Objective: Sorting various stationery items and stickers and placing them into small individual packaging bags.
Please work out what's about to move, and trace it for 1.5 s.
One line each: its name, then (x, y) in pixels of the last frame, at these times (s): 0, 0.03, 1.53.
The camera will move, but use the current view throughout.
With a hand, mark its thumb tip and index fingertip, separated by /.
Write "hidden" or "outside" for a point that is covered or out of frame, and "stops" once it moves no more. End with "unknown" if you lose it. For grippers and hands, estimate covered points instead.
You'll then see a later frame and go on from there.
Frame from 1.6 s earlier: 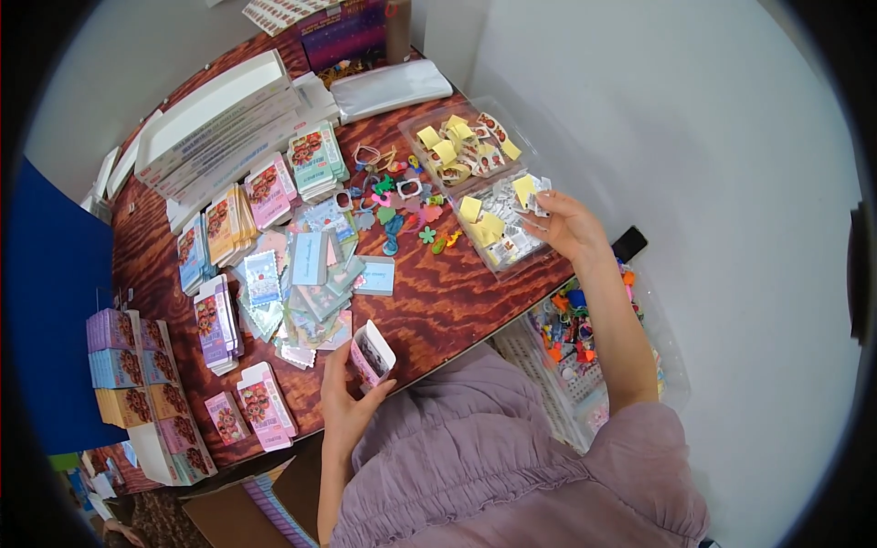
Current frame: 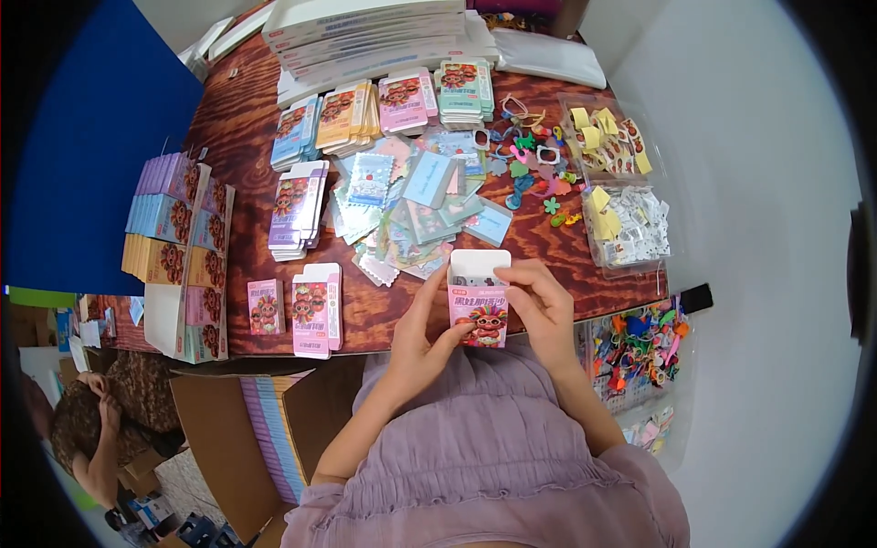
small pink cartoon box: (478, 307) (479, 308) (482, 339)
left hand: (468, 327)/(449, 276) (467, 327)/(448, 273) (470, 350)/(464, 292)
right hand: (509, 290)/(501, 271) (510, 292)/(501, 276) (497, 307)/(498, 308)

